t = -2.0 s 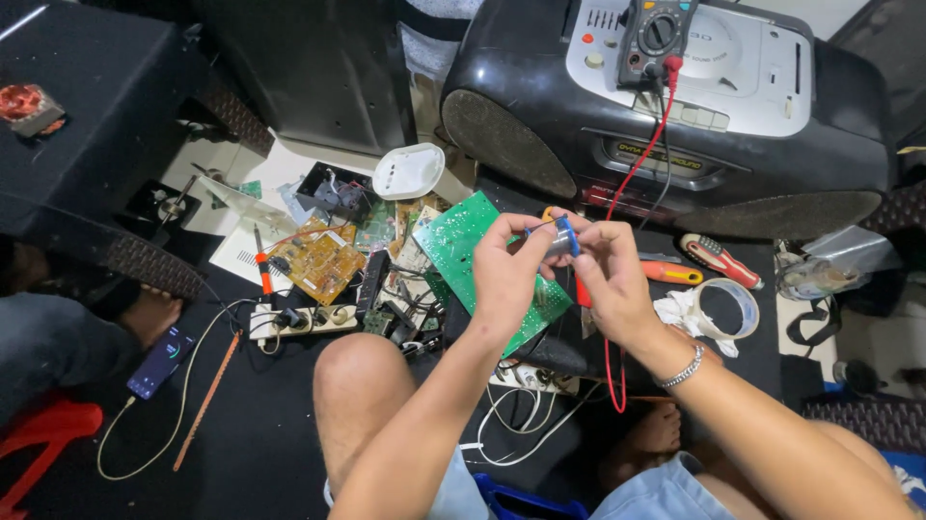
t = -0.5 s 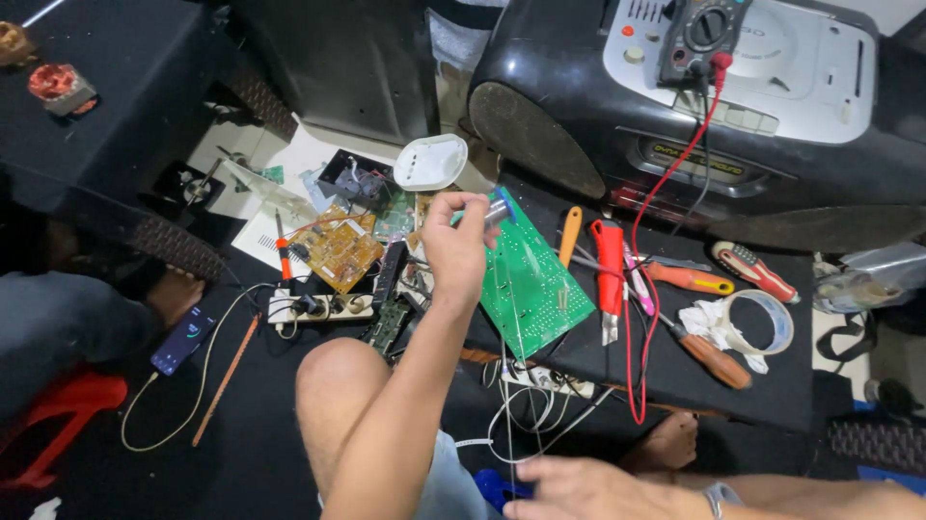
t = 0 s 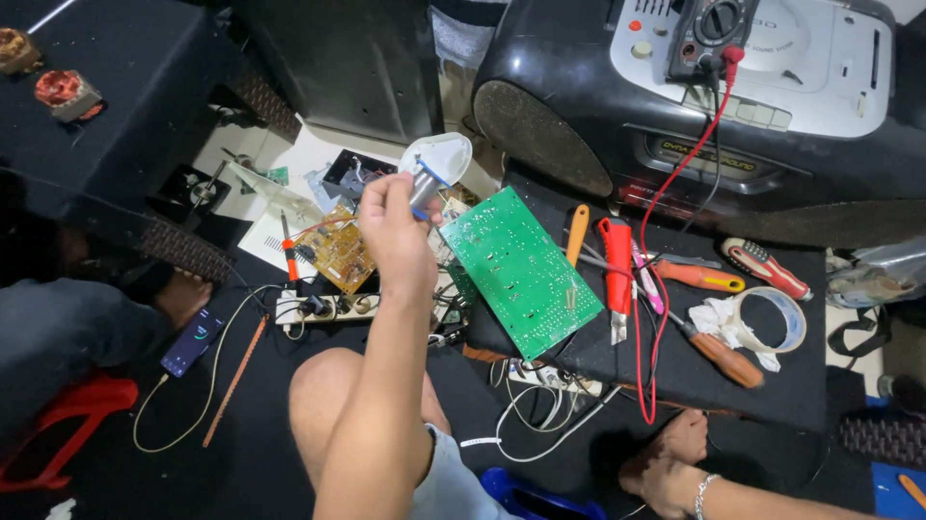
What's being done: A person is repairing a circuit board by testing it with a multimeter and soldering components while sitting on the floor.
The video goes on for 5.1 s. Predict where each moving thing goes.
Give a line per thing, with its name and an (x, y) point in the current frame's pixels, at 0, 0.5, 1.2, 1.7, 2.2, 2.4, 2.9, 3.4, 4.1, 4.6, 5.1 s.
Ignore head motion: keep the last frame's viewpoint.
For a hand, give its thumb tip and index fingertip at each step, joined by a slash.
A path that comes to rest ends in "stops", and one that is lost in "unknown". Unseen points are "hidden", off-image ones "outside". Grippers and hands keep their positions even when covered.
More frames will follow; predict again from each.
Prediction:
solder wire spool with blue ends: (421, 188) (562, 233) (603, 240) (552, 213) (477, 203) (441, 185) (494, 203) (574, 230) (574, 218) (504, 217) (485, 217)
left hand: (404, 181)/(406, 178) (545, 202)/(554, 211) (597, 230)/(590, 230) (542, 206)/(536, 211) (467, 189)/(468, 191) (430, 177)/(434, 177) (482, 179)/(484, 189) (570, 197)/(575, 216) (574, 219)/(560, 222) (496, 201)/(491, 205) (475, 205)/(475, 209)
right hand: (666, 504)/(639, 486) (577, 314)/(583, 264) (637, 239)/(636, 218) (557, 343)/(556, 321) (575, 510)/(579, 502) (629, 497)/(631, 486) (563, 471)/(552, 463) (573, 262)/(555, 265) (575, 264)/(578, 236) (567, 453)/(566, 431) (556, 519)/(552, 512)

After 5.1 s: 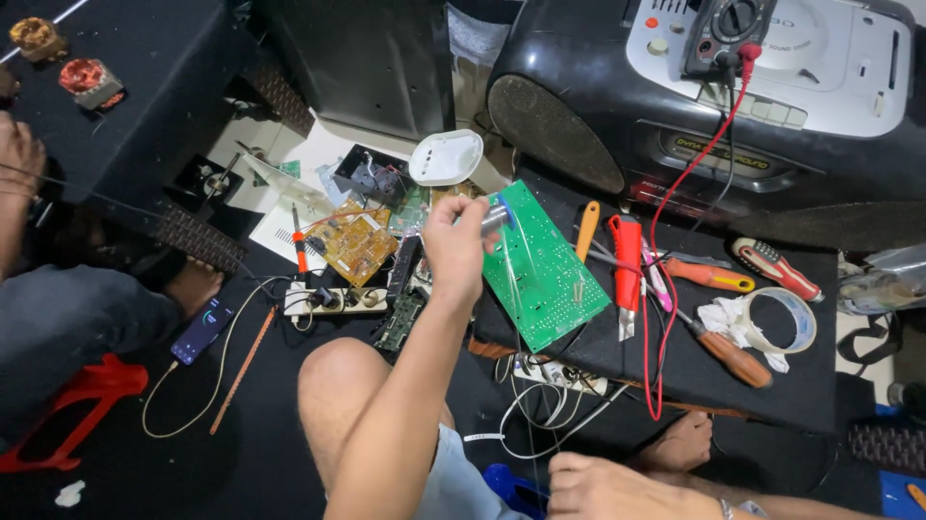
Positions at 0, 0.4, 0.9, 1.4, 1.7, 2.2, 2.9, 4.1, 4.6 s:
solder wire spool with blue ends: (491, 218) (438, 192) (465, 195) (574, 244) (595, 253) (580, 229) (420, 183) (397, 172) (596, 250)
left hand: (481, 206)/(481, 210) (418, 179)/(420, 182) (447, 172)/(447, 183) (568, 210)/(571, 228) (592, 227)/(583, 241) (568, 210)/(561, 219) (400, 172)/(404, 176) (374, 146)/(378, 158) (585, 219)/(596, 226)
right hand: outside/(555, 517) outside/(596, 512) (574, 485)/(565, 469) (567, 282)/(551, 291) (622, 242)/(611, 210) (568, 280)/(574, 255) outside/(570, 516) (607, 507)/(598, 488) (579, 287)/(575, 274)

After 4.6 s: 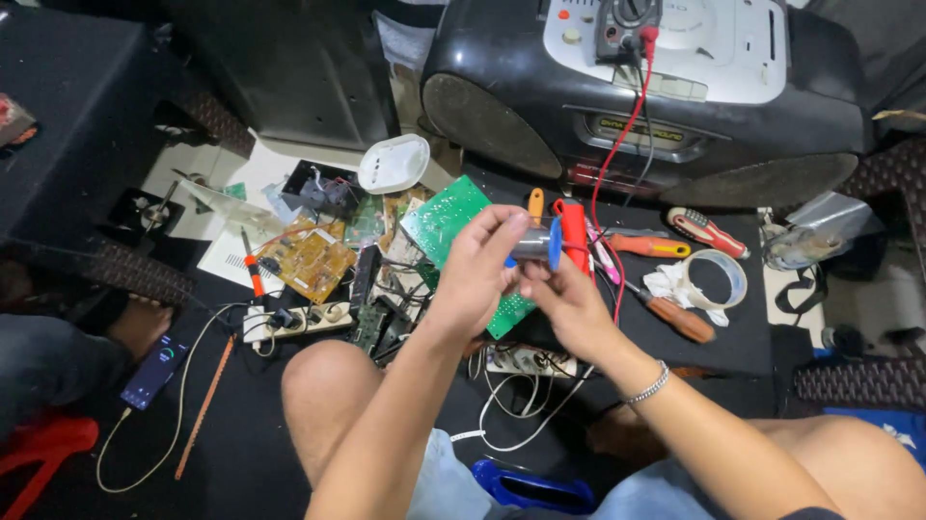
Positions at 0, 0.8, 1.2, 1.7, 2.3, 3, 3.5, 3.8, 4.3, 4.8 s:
solder wire spool with blue ends: (535, 244) (521, 229) (507, 221) (502, 229) (501, 228) (482, 211) (357, 202) (298, 193) (292, 197) (264, 181)
left hand: (519, 216)/(532, 221) (517, 223)/(513, 224) (501, 215)/(494, 219) (495, 213)/(491, 216) (494, 214)/(486, 217) (491, 213)/(473, 215) (360, 197)/(345, 201) (302, 188)/(289, 196) (283, 187)/(277, 194) (245, 164)/(250, 161)
right hand: (524, 281)/(520, 269) (518, 255)/(525, 243) (522, 245)/(521, 242) (521, 243)/(506, 240) (522, 227)/(524, 199) (498, 237)/(494, 234) (532, 481)/(532, 488) (581, 510)/(589, 502) (584, 485)/(572, 474) (610, 458)/(617, 467)

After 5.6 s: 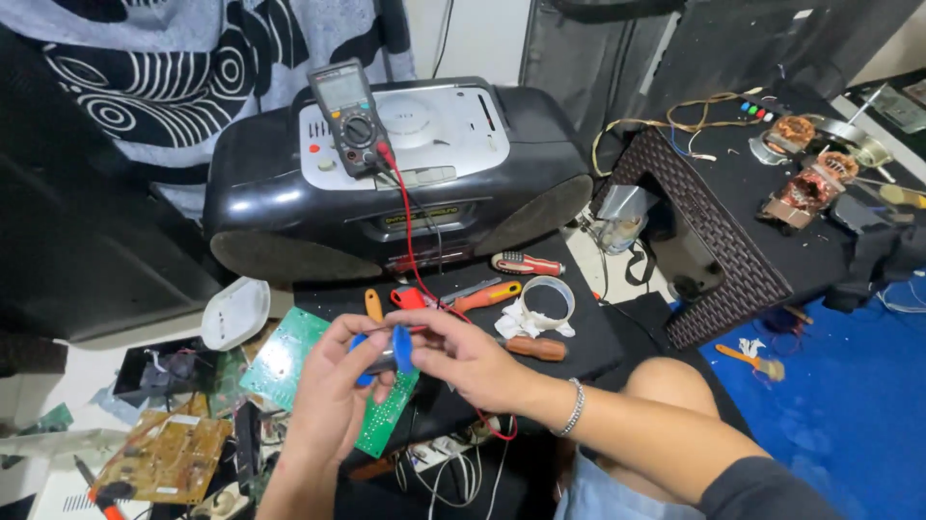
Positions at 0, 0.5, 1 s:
solder wire spool with blue ends: (382, 351) (382, 332) (387, 392)
left hand: (376, 335)/(377, 326) (371, 314)/(377, 310) (405, 372)/(398, 377)
right hand: (416, 357)/(388, 316) (394, 346)/(374, 320) (432, 377)/(422, 380)

